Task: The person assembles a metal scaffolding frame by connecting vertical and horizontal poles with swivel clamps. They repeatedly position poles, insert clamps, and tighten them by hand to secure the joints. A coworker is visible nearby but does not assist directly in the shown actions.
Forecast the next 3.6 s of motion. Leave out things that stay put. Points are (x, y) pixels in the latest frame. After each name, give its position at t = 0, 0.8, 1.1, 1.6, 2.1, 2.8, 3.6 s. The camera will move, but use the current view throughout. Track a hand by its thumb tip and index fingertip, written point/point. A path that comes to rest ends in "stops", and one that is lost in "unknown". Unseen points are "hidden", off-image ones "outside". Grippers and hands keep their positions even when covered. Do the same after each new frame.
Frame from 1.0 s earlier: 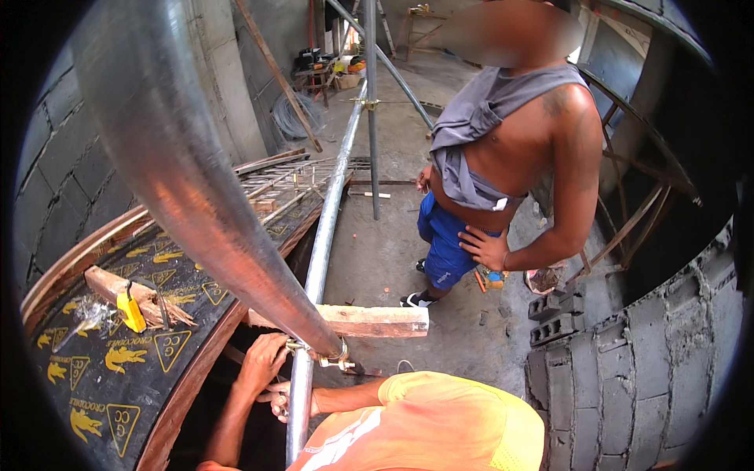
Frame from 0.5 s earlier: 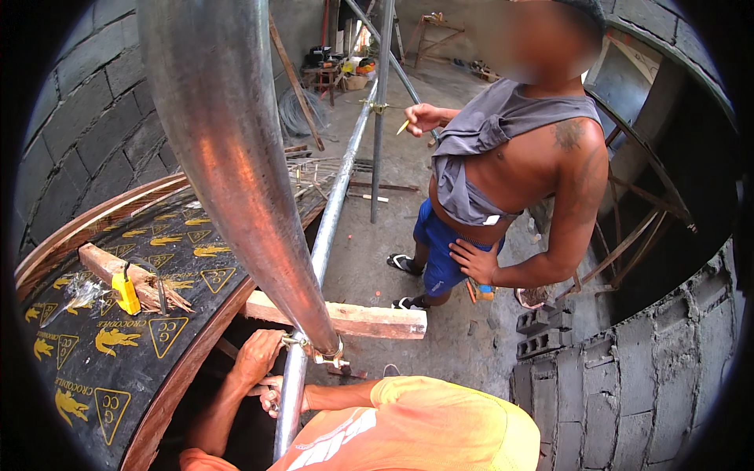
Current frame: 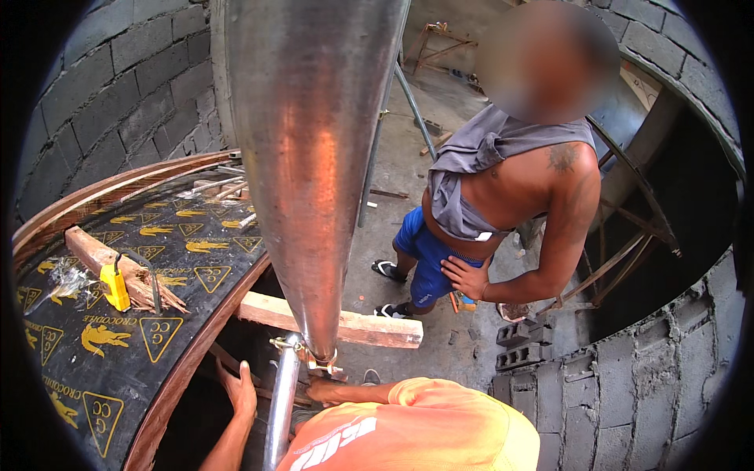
metal offset wrench: (255, 388) (251, 353) (257, 355) (259, 355) (264, 351) (259, 355) (253, 360)
left hand: (247, 364)/(227, 355) (250, 372)/(254, 383) (256, 376)/(253, 385) (256, 378)/(248, 377) (259, 379)/(253, 372) (300, 316)/(300, 312) (250, 381)/(247, 386)
right hand: (296, 387)/(303, 389) (332, 398)/(334, 396) (344, 403)/(338, 396) (362, 318)/(357, 308) (340, 319)/(340, 306) (341, 316)/(344, 304) (341, 321)/(339, 308)

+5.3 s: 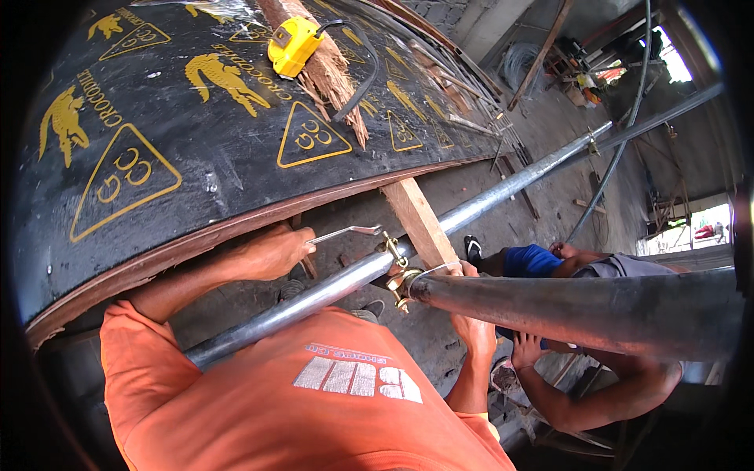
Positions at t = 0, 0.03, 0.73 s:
metal offset wrench: (339, 233) (339, 234) (356, 237)
left hand: (309, 249)/(300, 251) (311, 250)/(300, 251) (333, 256)/(327, 245)

